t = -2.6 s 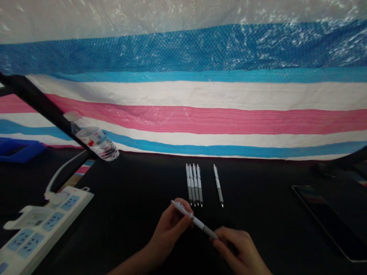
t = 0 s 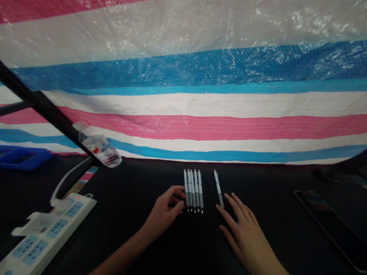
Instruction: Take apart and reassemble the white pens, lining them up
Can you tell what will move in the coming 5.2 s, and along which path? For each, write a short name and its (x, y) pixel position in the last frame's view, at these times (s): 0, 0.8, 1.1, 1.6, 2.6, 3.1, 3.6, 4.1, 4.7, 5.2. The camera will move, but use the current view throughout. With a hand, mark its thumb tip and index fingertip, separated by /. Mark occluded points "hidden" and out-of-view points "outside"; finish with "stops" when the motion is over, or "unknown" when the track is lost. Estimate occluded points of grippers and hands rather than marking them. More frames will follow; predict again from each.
white pen with gray grip: (218, 190) (221, 229) (205, 233) (204, 236) (200, 230) (199, 229) (196, 224) (196, 221) (199, 236) (196, 231)
left hand: (184, 202)/(187, 191) (193, 246)/(191, 208) (190, 236)/(188, 234) (192, 232)/(188, 236) (185, 228)/(184, 229) (183, 226)/(183, 229) (176, 219)/(176, 224) (176, 217)/(175, 221) (190, 233)/(186, 235) (188, 227)/(183, 231)
right hand: (222, 224)/(216, 206) (246, 224)/(245, 229) (227, 230)/(215, 230) (221, 241)/(214, 235) (226, 227)/(225, 250) (225, 230)/(223, 236) (233, 227)/(233, 230) (239, 226)/(238, 229) (224, 236)/(223, 261) (224, 237)/(218, 234)

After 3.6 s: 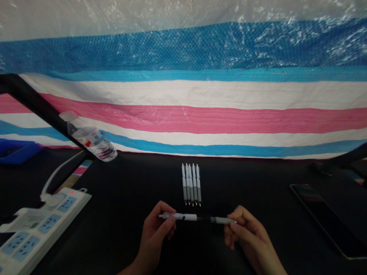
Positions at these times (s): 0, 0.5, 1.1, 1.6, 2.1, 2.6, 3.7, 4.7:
white pen with gray grip: (194, 218) (194, 215) (197, 230) (194, 225) (197, 229) (196, 226) (185, 214) (184, 215)
left hand: (174, 214)/(173, 218) (173, 211)/(172, 216) (188, 227)/(183, 228) (185, 221)/(181, 224) (190, 226)/(185, 226) (190, 223)/(186, 223) (186, 204)/(177, 185) (183, 201)/(174, 185)
right hand: (231, 220)/(230, 223) (236, 219)/(235, 222) (221, 229)/(219, 253) (221, 230)/(215, 227) (221, 226)/(224, 258) (218, 231)/(223, 259) (207, 247)/(197, 232) (208, 246)/(198, 239)

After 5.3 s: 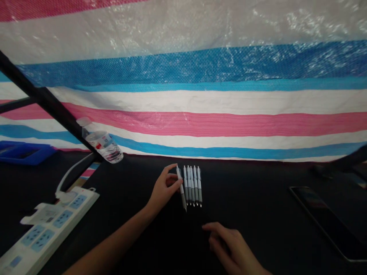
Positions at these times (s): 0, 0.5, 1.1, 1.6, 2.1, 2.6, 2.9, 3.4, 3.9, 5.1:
white pen with gray grip: (186, 186) (186, 186) (186, 186) (200, 186) (202, 185) stops
white pen with gray grip: (182, 189) (183, 187) (191, 185) (196, 184) (197, 183) (200, 183) (201, 183) (200, 183) (200, 184) (198, 199)
white pen with gray grip: (189, 186) (189, 186) (189, 186) (203, 185) (205, 184) stops
white pen with gray grip: (192, 186) (192, 186) (192, 186) (206, 186) (208, 184) stops
white pen with gray grip: (196, 186) (196, 186) (196, 186) (210, 186) (212, 183) stops
white pen with gray grip: (200, 186) (200, 186) (200, 186) (214, 185) (216, 183) stops
left hand: (183, 180)/(177, 166) (181, 190)/(183, 177) (187, 188)/(190, 182) (191, 187)/(196, 183) (191, 187)/(197, 183) (193, 187)/(200, 184) (193, 188)/(201, 186) (192, 190)/(203, 189) (191, 195)/(206, 188) (199, 191)/(200, 190)
right hand: (210, 240)/(201, 233) (218, 218)/(210, 211) (219, 205)/(212, 192) (213, 196)/(208, 182) (211, 199)/(206, 186) (224, 193)/(213, 180) (224, 194)/(214, 182) (220, 204)/(213, 186) (222, 194)/(217, 185) (203, 215)/(204, 229)

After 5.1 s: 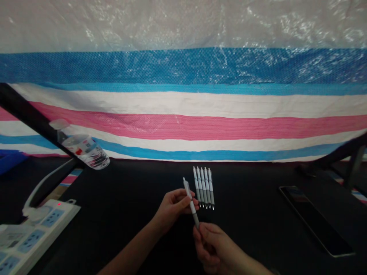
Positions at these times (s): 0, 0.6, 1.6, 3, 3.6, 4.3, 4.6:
white pen with gray grip: (192, 206) (191, 206) (191, 206) (186, 200) (184, 198) (192, 208) (191, 207)
left hand: (193, 197)/(194, 196) (193, 195)/(194, 194) (192, 195)/(194, 193) (184, 188)/(184, 187) (182, 185)/(181, 184) (192, 197)/(191, 195) (192, 197)/(191, 195)
right hand: (198, 224)/(198, 238) (196, 224)/(189, 231) (195, 225)/(191, 233) (193, 241)/(200, 242) (194, 245)/(200, 243) (199, 218)/(190, 233) (199, 221)/(195, 238)

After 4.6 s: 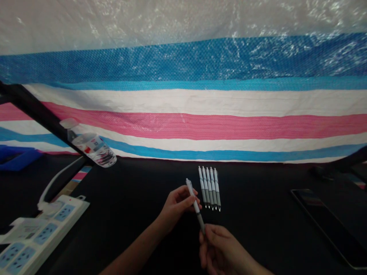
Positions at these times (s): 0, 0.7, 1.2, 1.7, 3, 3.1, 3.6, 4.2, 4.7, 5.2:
white pen with gray grip: (196, 208) (196, 206) (197, 206) (196, 205) (194, 206) (194, 205) (194, 205) (191, 195) (195, 188) (196, 191)
left hand: (197, 198)/(197, 196) (197, 198)/(196, 195) (197, 198)/(196, 195) (196, 197)/(195, 196) (197, 196)/(190, 178) (196, 195)/(189, 177) (196, 195)/(189, 178) (193, 184)/(186, 167) (197, 179)/(195, 167) (197, 193)/(195, 176)
right hand: (204, 223)/(200, 240) (205, 219)/(202, 237) (202, 225)/(203, 238) (203, 222)/(205, 235) (204, 223)/(200, 234) (204, 223)/(200, 234) (204, 222)/(200, 232) (211, 217)/(202, 210) (207, 213)/(201, 210) (204, 215)/(199, 212)

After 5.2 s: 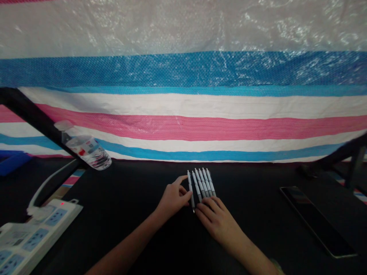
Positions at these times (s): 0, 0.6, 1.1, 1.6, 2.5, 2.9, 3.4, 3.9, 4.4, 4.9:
white pen with gray grip: (197, 189) (198, 193) (202, 199) (190, 209) (192, 214) (191, 211) (189, 211) (189, 211) (180, 199) (184, 205)
left hand: (192, 193)/(190, 177) (189, 203)/(191, 194) (182, 195)/(182, 188) (188, 197)/(191, 195) (193, 205)/(191, 201) (190, 199)/(190, 192) (190, 198)/(190, 192) (189, 198)/(189, 191) (178, 187)/(176, 181) (182, 192)/(180, 187)
right hand: (199, 214)/(194, 212) (198, 220)/(196, 221) (211, 222)/(203, 221) (198, 251)/(188, 243) (198, 232)/(195, 248) (196, 230)/(191, 233) (195, 233)/(191, 237) (196, 230)/(190, 236) (194, 253)/(197, 249) (194, 248)/(197, 246)

